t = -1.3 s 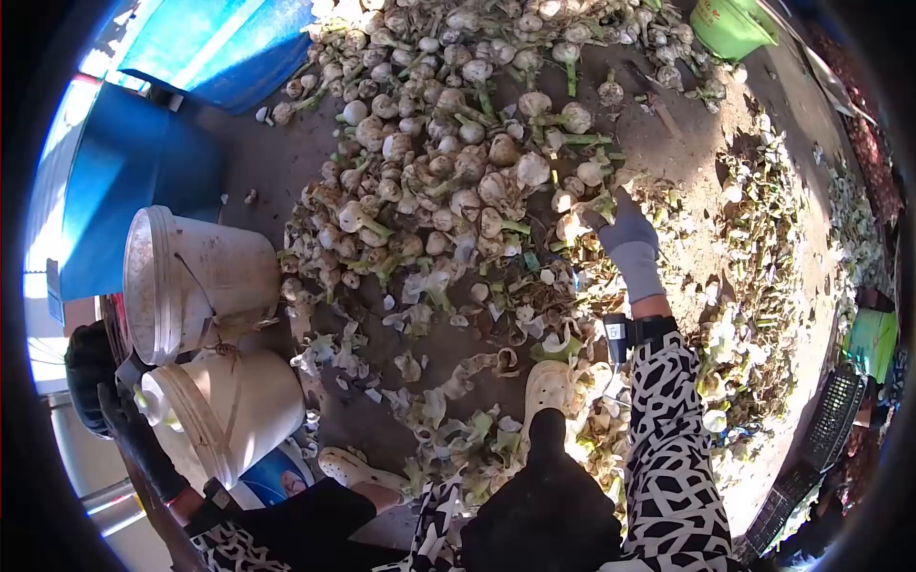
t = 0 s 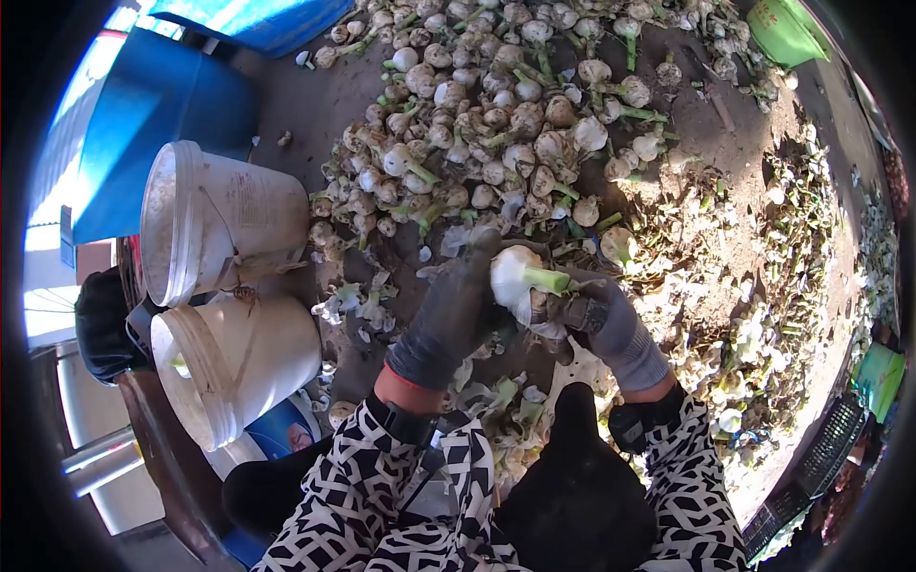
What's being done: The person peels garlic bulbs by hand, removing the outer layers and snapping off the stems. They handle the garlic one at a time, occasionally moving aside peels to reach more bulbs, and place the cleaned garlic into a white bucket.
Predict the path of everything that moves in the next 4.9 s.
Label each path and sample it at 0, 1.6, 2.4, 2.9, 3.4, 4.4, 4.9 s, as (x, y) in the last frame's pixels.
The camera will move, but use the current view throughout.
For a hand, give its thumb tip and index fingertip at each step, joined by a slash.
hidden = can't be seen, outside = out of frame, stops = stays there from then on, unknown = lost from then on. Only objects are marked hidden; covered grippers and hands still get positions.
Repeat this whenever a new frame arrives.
large garlic bulb with green stem: (517, 277) (480, 307) (489, 317) (404, 284) hidden hidden hidden
garlic bulb with thick green stem: (618, 245) (618, 245) (618, 245) (618, 245) (618, 245) (511, 288) (504, 344)
left hand: (518, 301)/(506, 244) (452, 284)/(495, 264) (472, 295)/(498, 269) (381, 255)/(421, 215) (158, 338)/(142, 317) (525, 337)/(505, 260) (509, 333)/(504, 307)
right hand: (556, 298)/(541, 276) (541, 353)/(550, 316) (505, 340)/(507, 345) (513, 401)/(503, 382) (602, 294)/(626, 285) (556, 309)/(551, 294) (530, 353)/(505, 339)

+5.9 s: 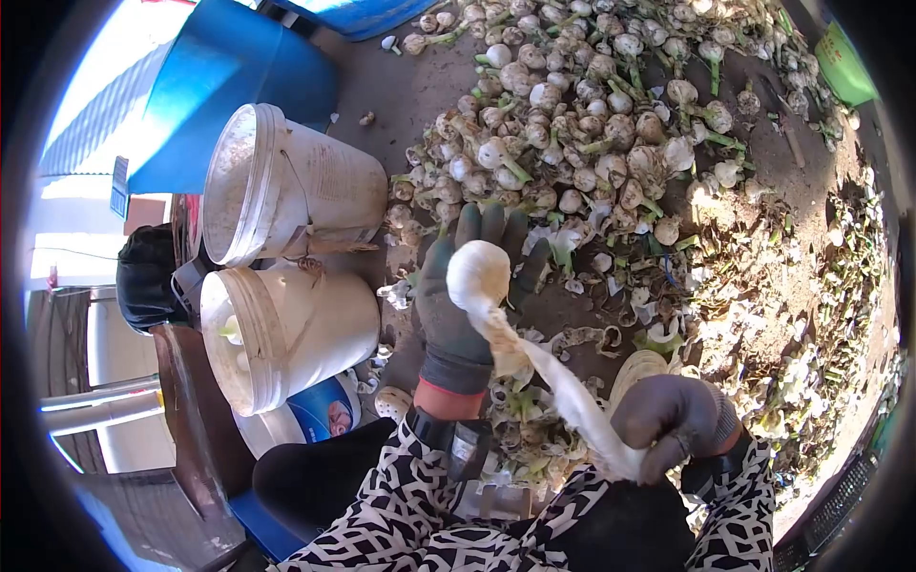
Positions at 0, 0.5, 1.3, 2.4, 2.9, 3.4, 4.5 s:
garlic bulb with thick green stem: (478, 275) (295, 298) hidden hidden hidden hidden hidden
garlic bulb with thin green stem: (666, 230) (666, 230) (593, 311) (562, 304) (521, 315) (523, 326) (509, 349)
left hand: (435, 250)/(471, 213) (260, 287)/(277, 265) (605, 341)/(597, 281) (564, 299)/(567, 260) (496, 288)/(542, 257) (548, 300)/(575, 286) (517, 299)/(566, 269)
right hand: (639, 462)/(636, 461) (649, 295)/(660, 283) (631, 299)/(623, 299) (585, 340)/(573, 324) (598, 356)/(604, 336) (562, 340)/(555, 348) (549, 335)/(539, 352)

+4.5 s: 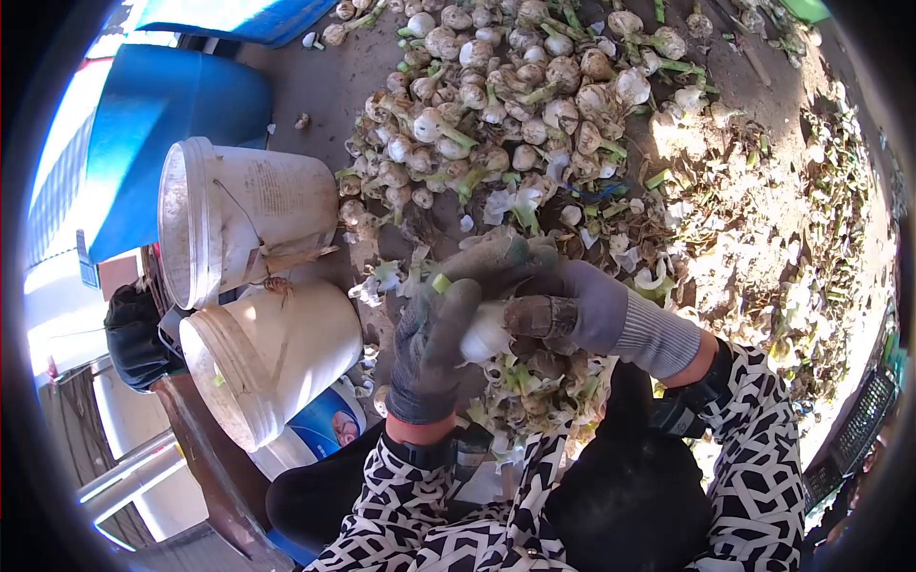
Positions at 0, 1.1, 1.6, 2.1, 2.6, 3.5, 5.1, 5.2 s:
garlic bulb with green stem: (587, 139) (587, 139) (543, 193) (530, 209) (522, 280) (293, 224) hidden hidden
left hand: (459, 292)/(515, 241) (302, 243)/(341, 203) (561, 221)/(531, 161) (553, 236)/(524, 178) (510, 212)/(535, 203) (264, 233)/(284, 195) (511, 256)/(517, 237) (533, 277)/(531, 249)
right hand: (510, 322)/(507, 338) (604, 160)/(620, 150) (591, 169)/(593, 141) (567, 209)/(558, 205) (554, 293)/(526, 287) (593, 366)/(595, 349) (555, 275)/(539, 277) (548, 279)/(534, 282)

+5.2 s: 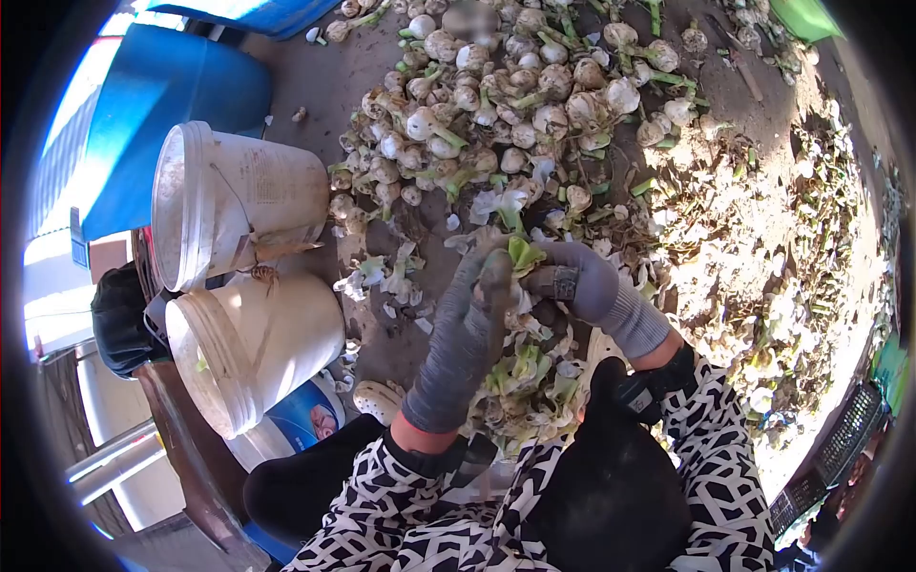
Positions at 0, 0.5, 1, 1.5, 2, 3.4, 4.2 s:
garlic bulb with leafy green stem: (508, 275) (480, 271) hidden hidden hidden hidden hidden
small brownish garlic bulb: (577, 197) (577, 197) (577, 197) (542, 224) (527, 248) hidden hidden
left hand: (511, 266)/(511, 242) (459, 231)/(484, 241) (183, 233)/(213, 188) (543, 247)/(519, 196) (540, 276)/(518, 226) (551, 290)/(553, 268) (635, 243)/(613, 178)
right hand: (527, 273)/(514, 276) (561, 281)/(550, 291) (592, 326)/(591, 312) (554, 226)/(541, 210) (551, 246)/(544, 243) unknown

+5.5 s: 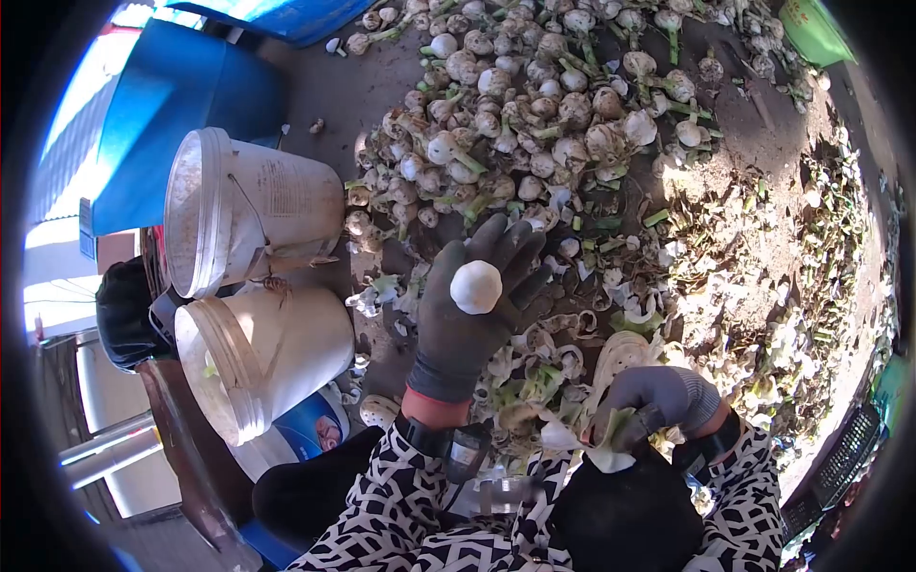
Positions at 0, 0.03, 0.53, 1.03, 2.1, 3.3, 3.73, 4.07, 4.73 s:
round garlic bulb with stem: (475, 287) (469, 279) (182, 216) hidden hidden hidden hidden hidden hidden
garlic bulb with long stem: hidden hidden hidden (563, 308) (509, 343) (537, 329) (546, 326) (520, 327) (461, 312)
left hand: (452, 246)/(500, 221) (447, 244)/(491, 217) (246, 243)/(284, 209) (571, 317)/(554, 283) (534, 290)/(530, 269) (556, 370)/(540, 268) (555, 323)/(556, 278) (503, 305)/(530, 253) (442, 290)/(475, 241)
right hand: (621, 443)/(604, 440) (638, 457)/(613, 457) (556, 248)/(553, 219) (566, 319)/(581, 261) (563, 335)/(552, 337) (553, 347)/(569, 327) (568, 338)/(562, 321) (568, 342)/(571, 334) (546, 338)/(543, 343)

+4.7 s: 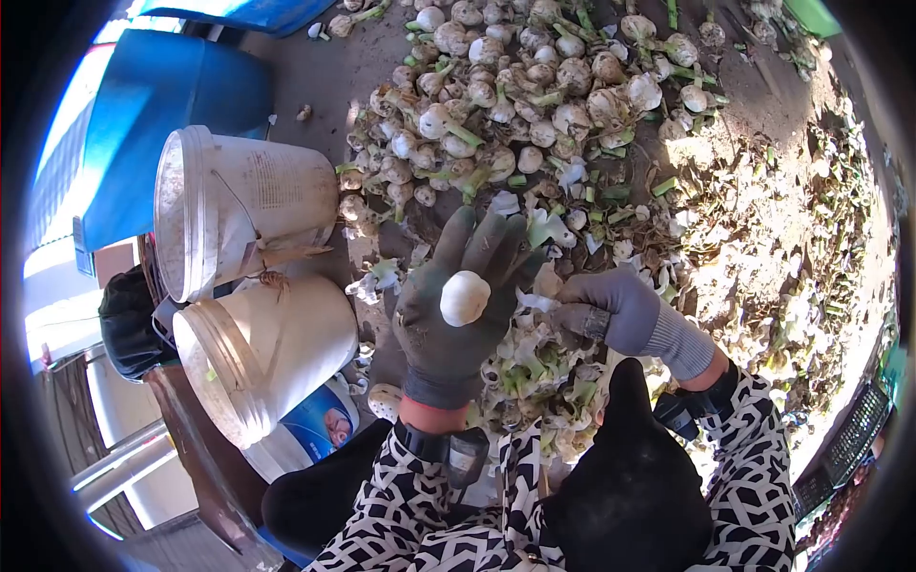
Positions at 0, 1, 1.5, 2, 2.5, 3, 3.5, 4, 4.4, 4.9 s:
garlic bulb with ragged brown skin: hidden (543, 253) (561, 270) (545, 285) (459, 283) (415, 259) (138, 241) hidden hidden hidden
small garlic bulb with stem: (531, 159) (531, 159) (531, 159) (531, 159) (531, 159) (531, 159) (526, 205) (520, 250) (517, 271) (539, 319)
left hand: (441, 273)/(475, 217) (564, 290)/(544, 220) (593, 297)/(557, 235) (542, 273)/(541, 252) (426, 243)/(480, 209) (380, 248)/(422, 224) (278, 245)/(313, 212) (550, 272)/(498, 217) (489, 267)/(514, 242) (550, 315)/(545, 286)
right hand: (559, 321)/(555, 326) (604, 253)/(597, 232) (590, 258)/(583, 251) (576, 291)/(556, 288) (678, 359)/(653, 331) (553, 285)/(547, 271) (561, 189)/(537, 171) (537, 244)/(525, 220) (555, 274)/(550, 271) (568, 313)/(565, 304)

